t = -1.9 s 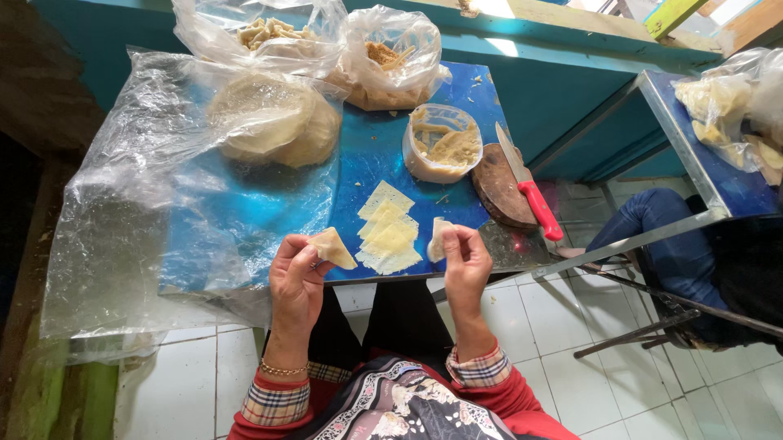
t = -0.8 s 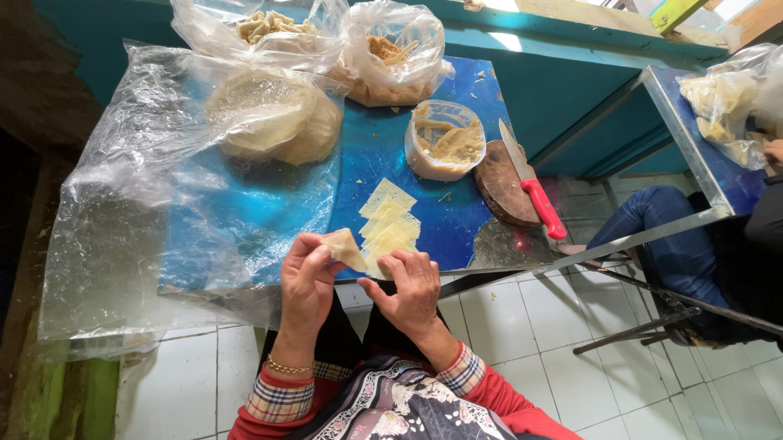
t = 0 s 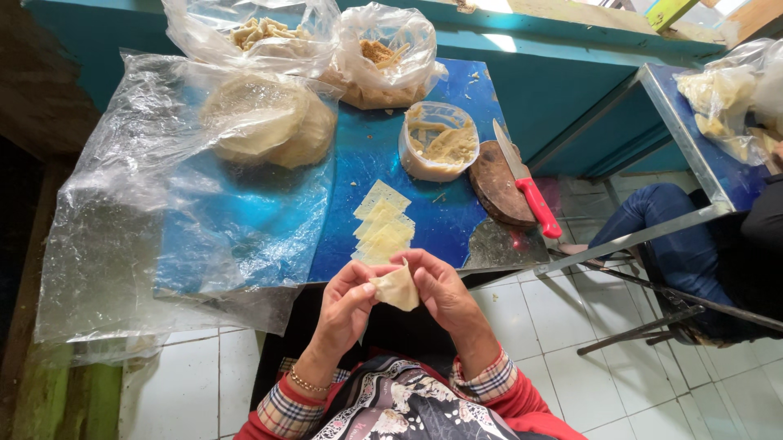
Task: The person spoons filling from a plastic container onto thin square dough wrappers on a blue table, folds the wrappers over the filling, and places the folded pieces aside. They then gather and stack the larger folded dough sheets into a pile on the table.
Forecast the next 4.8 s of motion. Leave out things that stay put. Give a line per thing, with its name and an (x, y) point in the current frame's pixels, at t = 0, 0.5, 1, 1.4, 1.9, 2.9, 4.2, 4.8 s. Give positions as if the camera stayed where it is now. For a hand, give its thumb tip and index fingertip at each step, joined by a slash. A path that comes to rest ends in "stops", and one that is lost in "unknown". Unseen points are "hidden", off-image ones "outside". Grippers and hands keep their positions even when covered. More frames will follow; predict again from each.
thin yellow dough wrapper: (396, 288) (383, 268) (379, 266) (391, 263) stops
left hand: (370, 284)/(372, 282) (363, 280)/(360, 279) (350, 281)/(346, 272) (376, 259)/(379, 239) (376, 261)/(378, 247) (375, 267)/(377, 258) (376, 263)/(377, 258) (376, 261)/(372, 257)
right hand: (422, 274)/(401, 262) (398, 257)/(399, 251) (393, 248)/(393, 246) (442, 184)/(446, 161) (449, 178)/(449, 165) (416, 212)/(379, 200) (444, 176)/(446, 162) (415, 254)/(381, 243)

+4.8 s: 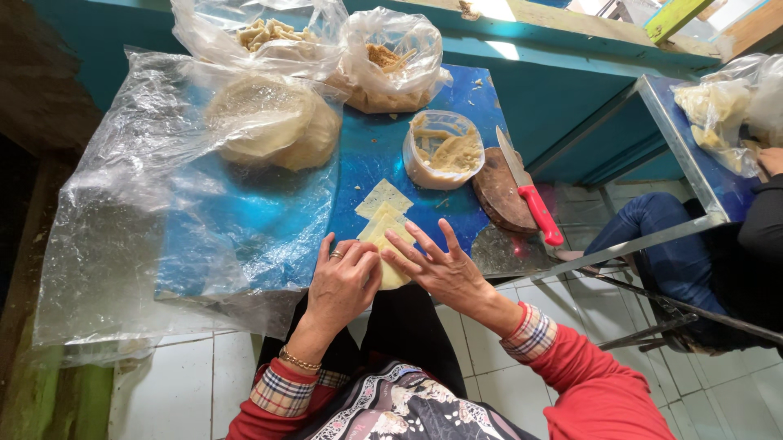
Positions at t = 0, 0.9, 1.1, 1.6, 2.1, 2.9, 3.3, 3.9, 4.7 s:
round plastic container of paste: (443, 150) (443, 150) (443, 150) (443, 150) (442, 150) (473, 112) stops
small plastic spoon: (400, 60) (400, 60) (400, 60) hidden hidden hidden hidden (379, 68) (400, 65)
left hand: (377, 265)/(374, 261) (379, 267)/(373, 266) (377, 266)/(375, 262) (375, 256)/(376, 247) (370, 253)/(371, 246) (365, 259)/(366, 251) (368, 231)/(369, 222) (365, 239)/(365, 229) (367, 241)/(366, 237)
right hand: (416, 259)/(383, 247) (413, 226)/(390, 211) (426, 202)/(406, 187) (433, 183)/(437, 157) (437, 192)/(445, 171) (465, 201)/(489, 158) (422, 189)/(418, 175) (377, 66)/(380, 67) (419, 56)/(409, 61)

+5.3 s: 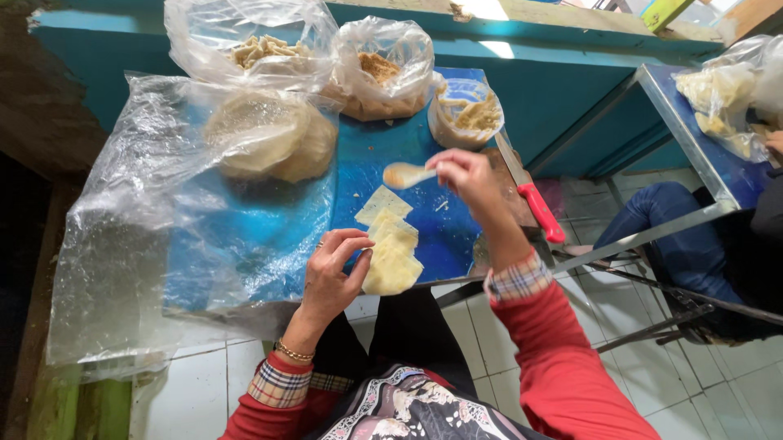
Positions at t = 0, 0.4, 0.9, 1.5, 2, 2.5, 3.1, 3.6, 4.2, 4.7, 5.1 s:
small plastic spoon: (412, 175) (404, 258) (405, 266) (400, 268) (422, 164) hidden hidden hidden hidden hidden hidden
left hand: (368, 252)/(368, 244) (390, 286)/(390, 265) (387, 287)/(386, 273) (366, 288)/(364, 279) (358, 289)/(354, 279) (364, 289)/(359, 284) (375, 280)/(372, 277) (380, 277)/(378, 274) (384, 295)/(381, 284) (385, 268)/(381, 269) (384, 273)/(381, 268)
right hand: (440, 169)/(431, 169) (429, 255)/(422, 250) (426, 268)/(419, 261) (433, 272)/(421, 266) (459, 164)/(449, 159) (381, 57)/(390, 31) (405, 280)/(412, 267) (409, 280)/(414, 267) (395, 290)/(396, 271) (392, 270)/(398, 265) (393, 271)/(397, 267)

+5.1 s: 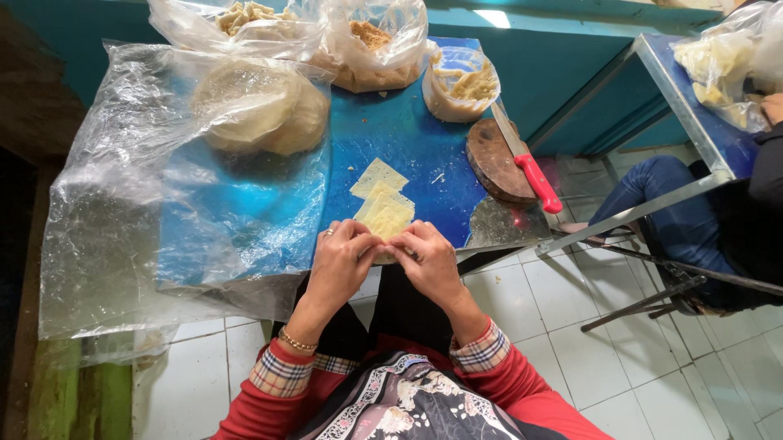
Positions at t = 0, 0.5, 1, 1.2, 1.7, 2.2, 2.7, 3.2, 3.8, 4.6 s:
thin yellow dough wrapper: (384, 254) (383, 251) (385, 250) (387, 237) (383, 225) hidden hidden hidden hidden hidden
small plastic spoon: hidden hidden hidden hidden hidden hidden (392, 49) (379, 40) (378, 51) (397, 57)
left hand: (381, 248)/(378, 244) (380, 235)/(376, 234) (381, 228)/(377, 226) (383, 236)/(380, 233) (374, 232)/(373, 226) (373, 243)/(376, 238) (380, 247)/(378, 244) stops
right hand: (389, 246)/(393, 242) (389, 245)/(393, 239) (388, 242)/(391, 236) (393, 237)/(392, 229) (386, 233)/(389, 220) (372, 16)/(376, 7) (399, 45)/(400, 42) (389, 43)/(387, 37) (389, 45)/(385, 44) (409, 44)/(403, 41)

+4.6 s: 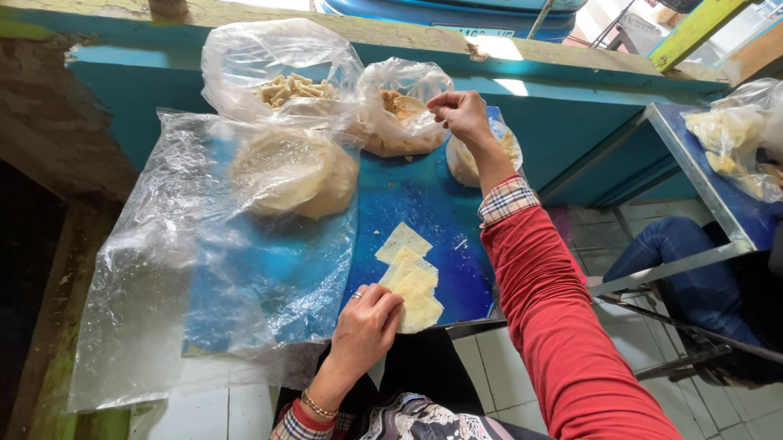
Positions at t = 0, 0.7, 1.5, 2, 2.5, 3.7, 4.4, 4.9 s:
small plastic spoon: (421, 119) (421, 106) (425, 300) (431, 305) (402, 106) (426, 295) (416, 105) (408, 105)
left hand: (399, 308)/(398, 303) (398, 310)/(398, 304) (404, 313)/(412, 298) (381, 311)/(383, 303) (386, 320)/(384, 309) (404, 314)/(413, 300) (384, 328)/(380, 314) (387, 318)/(377, 308)
right hand: (433, 107)/(428, 105) (441, 111)/(436, 107) (451, 305)/(440, 298) (459, 308)/(447, 303) (408, 106)/(401, 105) (445, 288)/(441, 284) (427, 100)/(425, 98) (448, 299)/(452, 294)

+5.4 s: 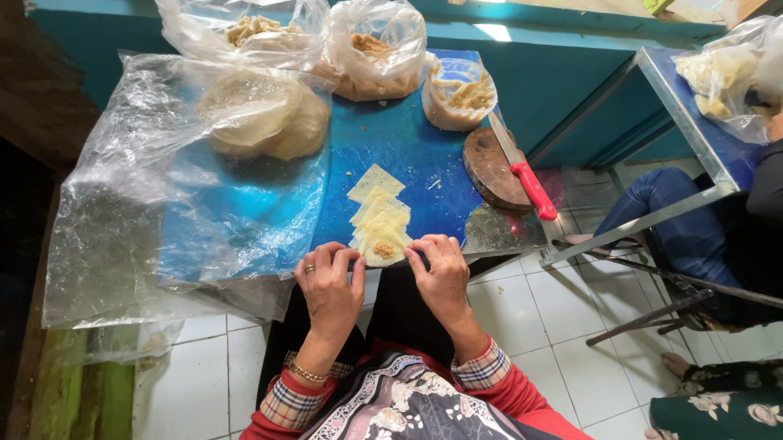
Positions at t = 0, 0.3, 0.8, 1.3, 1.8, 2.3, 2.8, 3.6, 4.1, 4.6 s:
thin yellow dough wrapper: (383, 249) (384, 250) (385, 252) (379, 250) (377, 248) (383, 247) (381, 241) (375, 228) (373, 139) hidden
left hand: (363, 260)/(355, 257) (368, 259)/(363, 256) (379, 256)/(375, 247) (372, 257)/(372, 245) (374, 245)/(369, 246) (374, 238)/(369, 242) (373, 241)/(370, 241) (370, 242)/(368, 239) (369, 244)/(368, 243) (366, 250)/(367, 246)
right hand: (407, 250)/(413, 247) (402, 250)/(408, 242) (388, 263)/(396, 241) (384, 247)/(389, 243) (387, 251)/(385, 244) (386, 240)/(388, 229) (383, 237)/(384, 231) (382, 239)/(384, 221) (387, 148)/(385, 137) (380, 33)/(374, 14)

